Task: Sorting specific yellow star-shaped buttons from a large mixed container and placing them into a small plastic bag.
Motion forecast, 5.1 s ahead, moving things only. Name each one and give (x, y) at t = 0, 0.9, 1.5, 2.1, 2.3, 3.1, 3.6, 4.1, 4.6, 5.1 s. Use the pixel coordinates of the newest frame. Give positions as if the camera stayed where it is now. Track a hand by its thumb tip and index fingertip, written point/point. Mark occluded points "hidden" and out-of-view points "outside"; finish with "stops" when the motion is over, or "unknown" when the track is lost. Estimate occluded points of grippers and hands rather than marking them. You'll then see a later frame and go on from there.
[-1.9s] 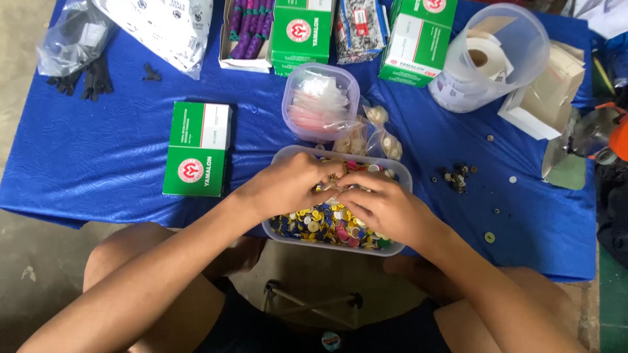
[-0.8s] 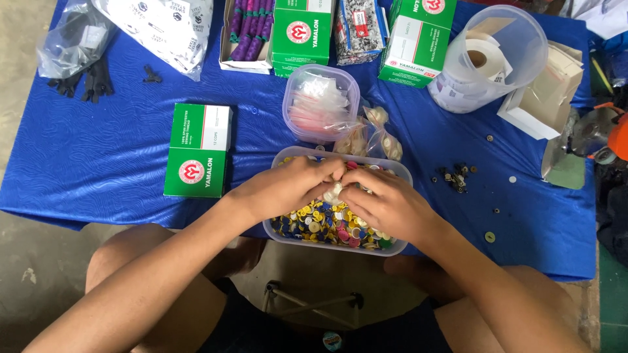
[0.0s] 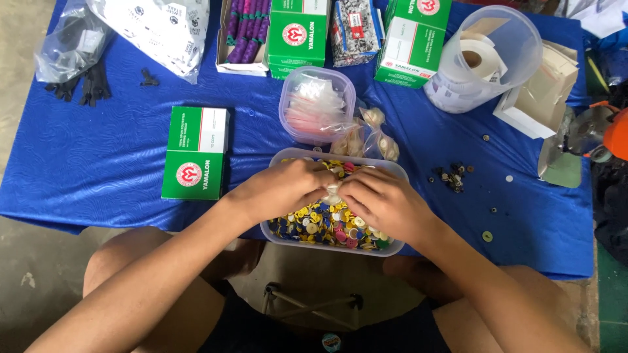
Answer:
small plastic bag of cream buttons: (333, 192) (340, 189) (413, 127) (393, 129) stops
small clear zip bag: hidden hidden hidden hidden (321, 119) (345, 149) (349, 158) (338, 178) (346, 168) (344, 172)
left hand: (323, 192)/(327, 187) (347, 187)/(348, 168) (330, 163)/(328, 147) (331, 152)/(337, 134) (327, 140)/(329, 138) (337, 134)/(352, 134) (342, 147)/(345, 148) (359, 156)/(356, 175) (358, 181)/(362, 157) (354, 186)/(362, 157)
right hand: (344, 190)/(341, 197) (355, 181)/(354, 173) (423, 126)/(430, 123) (368, 159)/(363, 145) (364, 163)/(356, 144) (366, 156)/(364, 142) (376, 147)/(373, 145) (359, 166)/(355, 161) (369, 163)/(359, 171) (364, 169)/(359, 162)

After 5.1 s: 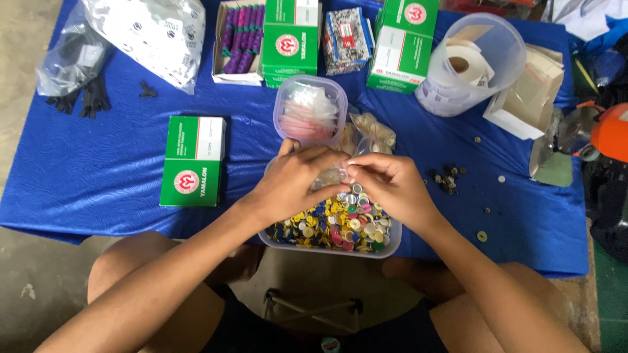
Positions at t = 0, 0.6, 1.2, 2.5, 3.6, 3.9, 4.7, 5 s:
small clear zip bag: (334, 176) (323, 171) (311, 180) (318, 177) (318, 171) stops
left hand: (344, 189)/(351, 161) (322, 178)/(326, 168) (320, 191)/(315, 174) (334, 180)/(333, 185) (338, 178)/(339, 172) (338, 177)/(340, 171) (333, 177)/(338, 170) (334, 173)/(339, 169)
right hand: (353, 173)/(349, 166) (356, 177)/(348, 158) (327, 199)/(326, 186) (342, 186)/(337, 175) (339, 175)/(337, 170) (338, 172)/(335, 169) (341, 175)/(340, 173) (342, 178)/(342, 170)

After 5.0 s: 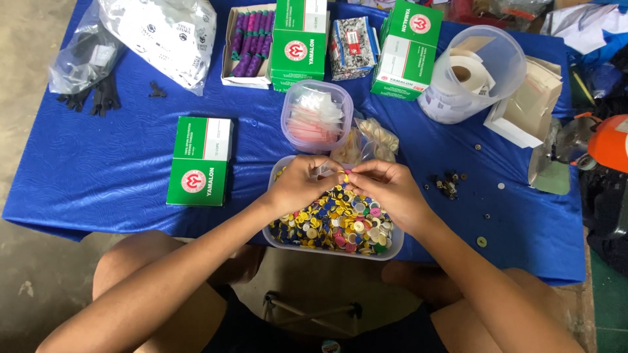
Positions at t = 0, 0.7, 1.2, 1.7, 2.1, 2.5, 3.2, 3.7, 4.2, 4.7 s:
small clear zip bag: (327, 172) (328, 177) (328, 177) (332, 174) (333, 181) (332, 185) (332, 188) (336, 193) (323, 186) (326, 191)
few yellow buttons: (345, 177) (346, 179) (346, 178) (359, 177) (357, 179) (346, 185) hidden hidden hidden hidden
left hand: (342, 174)/(347, 170) (340, 178)/(346, 174) (339, 176)/(348, 173) (345, 183)/(352, 159) (345, 189)/(355, 167) (352, 195)/(350, 175) (349, 195)/(348, 187) (352, 207)/(351, 194) (319, 201)/(322, 177) (328, 200)/(328, 187)
right hand: (350, 179)/(349, 172) (347, 195)/(347, 180) (354, 183)/(340, 173) (361, 183)/(350, 165) (359, 182)/(350, 166) (354, 186)/(341, 172) (340, 182)/(338, 178) (344, 191)/(349, 195) (342, 199)/(334, 194) (336, 206)/(336, 197)

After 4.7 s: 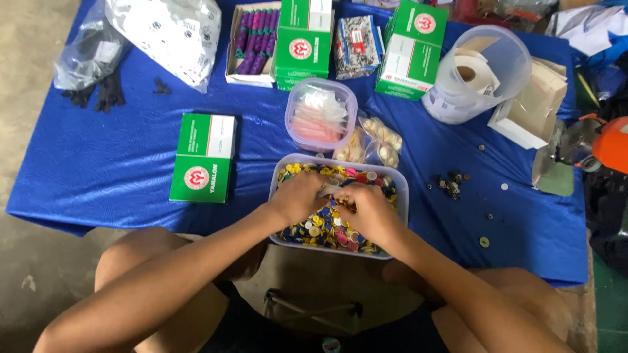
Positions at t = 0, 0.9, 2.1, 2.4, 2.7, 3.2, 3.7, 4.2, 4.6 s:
small clear zip bag: (329, 189) (329, 174) (330, 168) (327, 165) (328, 166) (327, 166) (336, 179) (334, 159) (335, 176)
few yellow buttons: hidden (343, 179) (345, 176) (344, 176) (346, 178) (346, 174) (347, 171) (357, 175) (359, 172)
left hand: (330, 198)/(331, 186) (338, 184)/(342, 178) (341, 179)/(343, 173) (338, 172)/(342, 166) (339, 174)/(343, 169) (338, 173)/(342, 171) (329, 180)/(346, 171) (352, 169)/(347, 146) (345, 188)/(346, 179)
right hand: (338, 205)/(339, 196) (345, 189)/(344, 176) (346, 188)/(347, 175) (349, 183)/(348, 171) (351, 182)/(352, 170) (356, 181)/(352, 170) (357, 178)/(349, 167) (360, 175)/(351, 163) (364, 174)/(355, 157)

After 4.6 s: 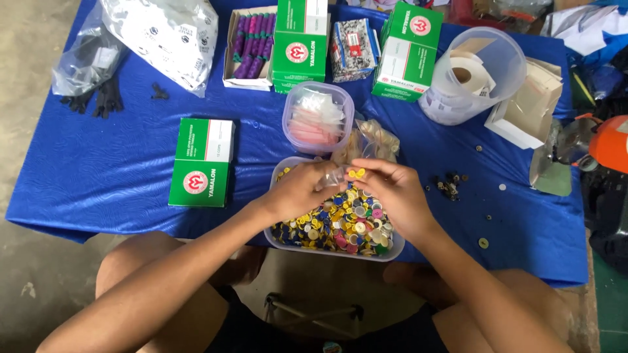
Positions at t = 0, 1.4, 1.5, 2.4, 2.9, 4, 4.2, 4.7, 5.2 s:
small clear zip bag: (333, 178) (318, 201) (317, 201) (314, 207) (310, 210) (319, 181) (319, 178) (322, 181) (327, 172)
few yellow buttons: hidden hidden hidden hidden hidden (329, 191) (330, 188) (337, 191) (349, 180)
left hand: (342, 190)/(343, 181) (317, 221)/(310, 206) (314, 220)/(309, 207) (310, 224)/(307, 212) (298, 217)/(297, 208) (327, 189)/(328, 183) (323, 185)/(330, 178) (335, 186)/(344, 182) (336, 171)/(338, 165)
right hand: (361, 176)/(352, 159) (328, 219)/(323, 212) (327, 218)/(321, 209) (314, 218)/(316, 215) (331, 208)/(322, 205) (337, 201)/(330, 191) (341, 198)/(330, 189) (344, 193)/(335, 182) (357, 184)/(346, 171)

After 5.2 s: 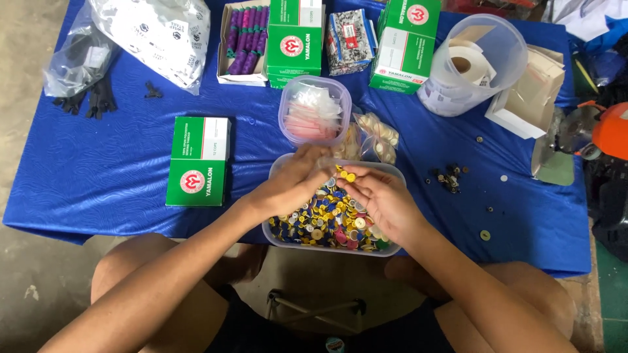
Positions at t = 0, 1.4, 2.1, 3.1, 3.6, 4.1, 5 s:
small clear zip bag: (324, 169) (328, 182) (319, 199) (323, 187) (324, 186) (324, 201) (326, 203)
left hand: (333, 167)/(335, 161) (348, 192)/(344, 180) (321, 216)/(316, 193) (335, 199)/(335, 195) (334, 196)/(339, 191) (321, 211)/(330, 196) (322, 210)/(327, 195)
right hand: (355, 180)/(344, 167) (341, 186)/(335, 162) (349, 212)/(343, 193) (350, 202)/(344, 194) (346, 199)/(341, 196) (344, 212)/(343, 201) (345, 208)/(343, 212)

